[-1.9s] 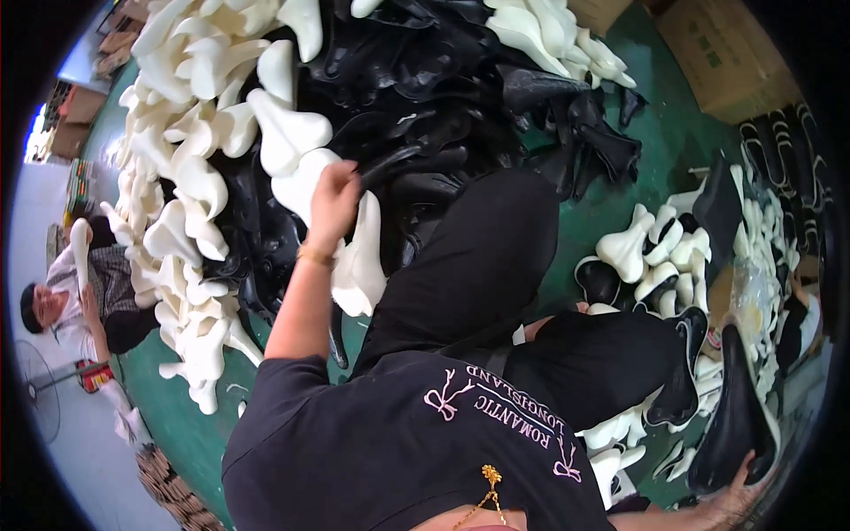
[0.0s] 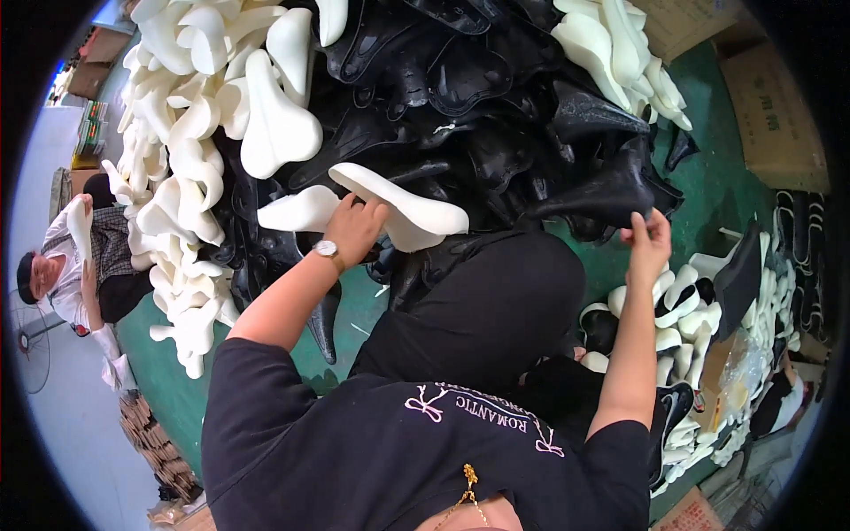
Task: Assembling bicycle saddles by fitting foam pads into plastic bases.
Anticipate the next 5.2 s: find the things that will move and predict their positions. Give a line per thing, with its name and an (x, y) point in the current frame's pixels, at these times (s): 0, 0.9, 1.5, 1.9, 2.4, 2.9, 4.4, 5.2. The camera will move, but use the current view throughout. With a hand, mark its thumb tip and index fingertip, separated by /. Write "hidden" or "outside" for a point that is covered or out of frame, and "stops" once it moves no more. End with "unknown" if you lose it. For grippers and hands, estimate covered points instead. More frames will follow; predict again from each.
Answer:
white foam saddle pad: (300, 210) (351, 264) (451, 260) (422, 249) (393, 230) (365, 247) (529, 355) (512, 392)
white foam saddle pad: (405, 212) (479, 139) (526, 230) (487, 254) (502, 240) (472, 159) stops
black plastic saddle base: (604, 192) hidden hidden hidden hidden hidden (580, 370) (555, 349)
left hand: (377, 227)/(377, 214) (423, 261)/(422, 185) (482, 267)/(515, 227) (474, 243)/(504, 217) (431, 199)/(427, 141) (294, 179)/(327, 171) (557, 239)/(598, 255) (580, 318)/(589, 279)
right hand: (635, 214)/(641, 206) (639, 275)/(682, 240) (559, 274)/(568, 230) (549, 282)/(553, 235) (566, 280)/(579, 234) (599, 195)/(604, 180) (627, 392)/(644, 386) (611, 364)/(624, 362)

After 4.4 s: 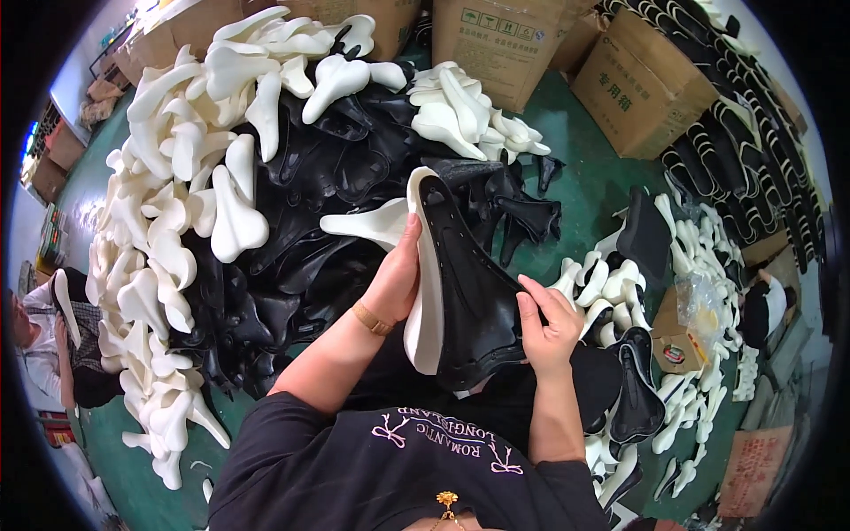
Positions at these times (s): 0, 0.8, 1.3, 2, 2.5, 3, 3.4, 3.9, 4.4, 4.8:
white foam saddle pad: (424, 285) (412, 295) (409, 303) (557, 347) hidden hidden hidden hidden hidden hidden
white foam saddle pad: (372, 223) (372, 223) (372, 223) (372, 223) (376, 227) (344, 217) (295, 238) (345, 237) (355, 273) (365, 272)
black plastic saddle base: (471, 292) (446, 286) (442, 296) (592, 345) hidden hidden hidden hidden hidden hidden
black plastic saddle base: hidden hidden hidden hidden hidden (450, 292) (454, 306) (492, 298) (470, 298) (473, 309)
left hand: (412, 214)/(450, 222) (449, 255)/(448, 235) (436, 259)/(438, 243) (396, 238)/(401, 227) (350, 231)/(352, 230) (305, 216)/(311, 217) (262, 216)/(284, 215) (303, 183)/(341, 179) (331, 216)/(366, 218) (330, 211)/(365, 212)
right hand: (522, 295)/(526, 278) (494, 280)/(497, 268) (487, 281)/(491, 267) (627, 381)/(665, 335) (676, 478)/(693, 463) (460, 292)/(468, 280) (422, 294)/(449, 286) (525, 280)/(520, 273) (469, 312)/(462, 325) (461, 315)/(451, 318)

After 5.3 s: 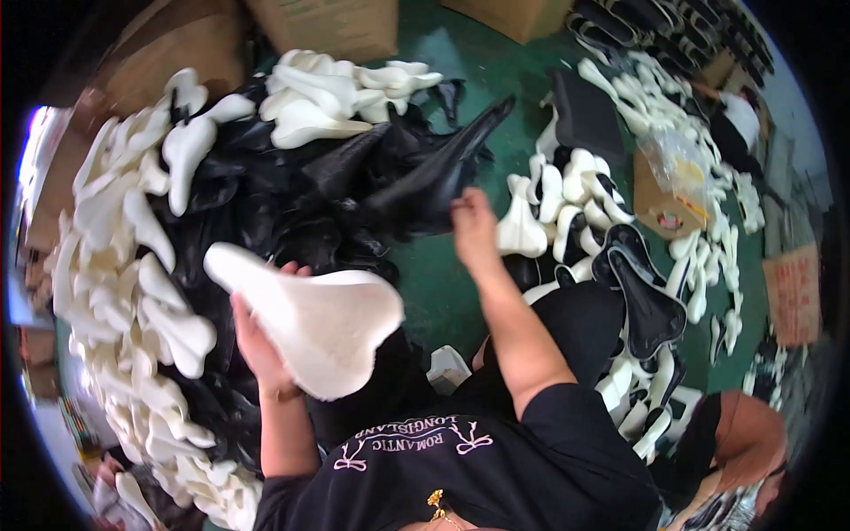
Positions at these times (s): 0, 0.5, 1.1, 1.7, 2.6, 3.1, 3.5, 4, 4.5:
white foam saddle pad: (316, 319) (365, 329) (348, 348) (354, 356) (368, 363) (383, 311) (416, 315) hidden hidden
black plastic saddle base: (432, 183) (406, 342) (387, 341) (385, 343) (397, 345) (421, 300) (452, 314) hidden hidden
left hand: (241, 293)/(286, 267) (338, 269)/(377, 255) (339, 278)/(378, 268) (373, 301)/(365, 276) (320, 254)/(317, 237) (408, 328)/(423, 300) (442, 355)/(440, 335) (211, 343)/(214, 344) (202, 371)/(204, 359)
right hand: (456, 205)/(456, 198) (469, 304)/(465, 289) (443, 304)/(438, 294) (430, 303)/(423, 295) (456, 322)/(451, 301) (483, 287)/(484, 265) (526, 305)/(530, 270) (738, 383)/(743, 366) (636, 224)/(632, 195)

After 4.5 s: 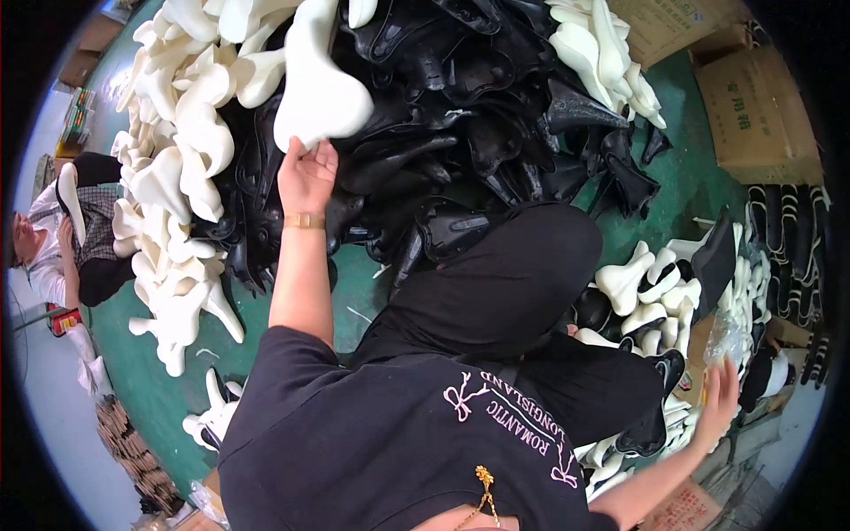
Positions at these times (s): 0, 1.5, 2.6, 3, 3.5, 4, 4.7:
white foam saddle pad: (319, 86) (427, 173) (501, 252) (369, 229) (230, 270) (226, 279) (199, 270)
black plastic saddle base: hidden (677, 212) (668, 313) (670, 293) (689, 230) (695, 227) (694, 220)
left hand: (292, 140)/(306, 130) (492, 187)/(487, 142) (421, 127)/(501, 151) (314, 144)/(375, 129) (194, 277)/(196, 252) (210, 304)/(212, 291) (193, 301)/(192, 292)
right hand: (713, 380)/(724, 363) (651, 240)/(646, 222) (688, 345)/(685, 324) (685, 326)/(680, 312) (706, 268)/(697, 249) (702, 276)/(705, 251) (709, 258)/(699, 238)

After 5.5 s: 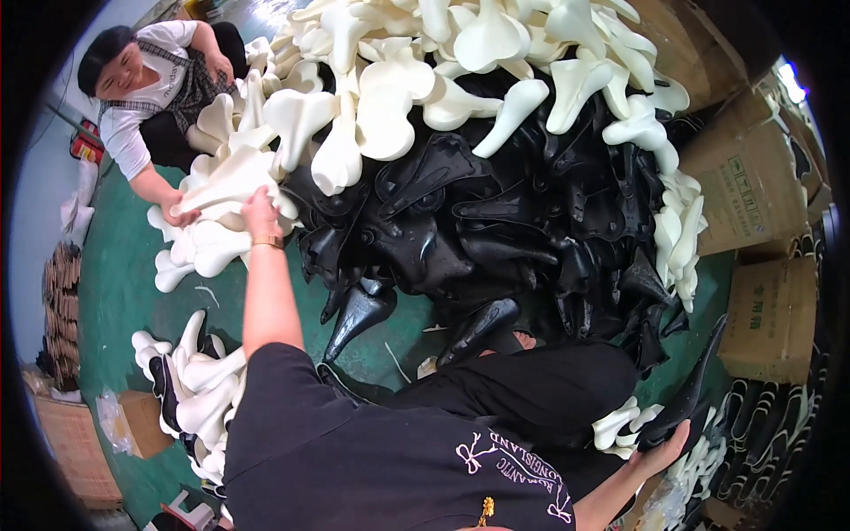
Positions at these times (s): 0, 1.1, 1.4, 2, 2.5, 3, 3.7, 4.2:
white foam saddle pad: (232, 183) (473, 249) (509, 286) (533, 284) (573, 278) (605, 337) (595, 377) (590, 387)
black plastic saddle base: (684, 396) (678, 418) (660, 445) (668, 457) (678, 439) (670, 437) (616, 421) (613, 412)
left hand: (273, 182)/(273, 185) (466, 238)/(453, 217) (507, 261)/(489, 238) (563, 299)/(554, 264) (566, 260)/(572, 230) (622, 254)/(640, 282) (634, 329)/(641, 345) (636, 337)/(645, 363)
right hand: (688, 426)/(682, 415) (670, 446)/(671, 432) (648, 468)/(650, 456) (641, 488)/(646, 476) (656, 470)/(651, 460) (671, 464)/(666, 448) (631, 452)/(635, 443) (626, 443)/(632, 437)

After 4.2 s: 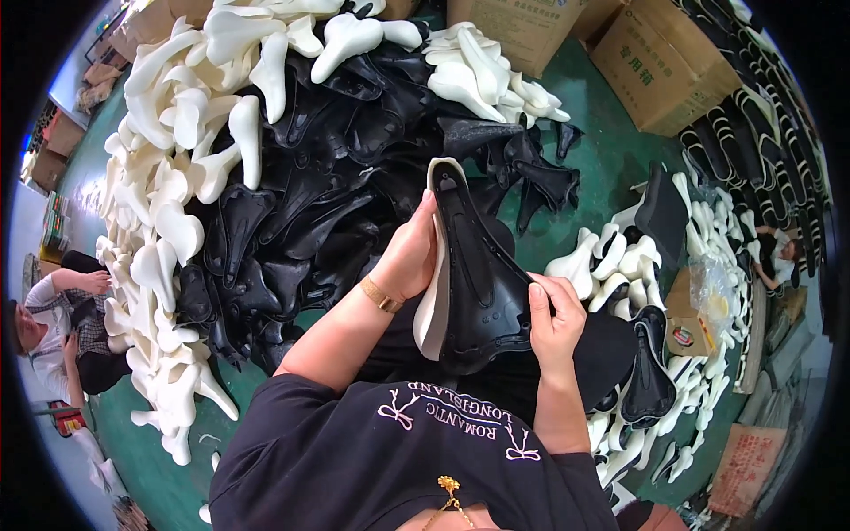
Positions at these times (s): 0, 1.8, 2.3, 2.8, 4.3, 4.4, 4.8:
white foam saddle pad: (175, 219) (175, 219) (175, 219) (220, 215) (476, 182) (471, 148) (530, 318)
black plastic saddle base: hidden hidden hidden hidden (577, 237) (610, 229) (608, 206)
left hand: (429, 193)/(469, 202) (468, 230)/(467, 223) (219, 210)/(224, 214) (221, 246)/(224, 243) (441, 230)/(474, 201) (447, 230)/(468, 171) (485, 306)/(494, 250)
right hand: (531, 286)/(532, 276) (509, 291)/(537, 253) (686, 467)/(706, 453) (674, 365)/(681, 358) (531, 263)/(539, 262) (568, 250)/(580, 246) (589, 264)/(584, 248)

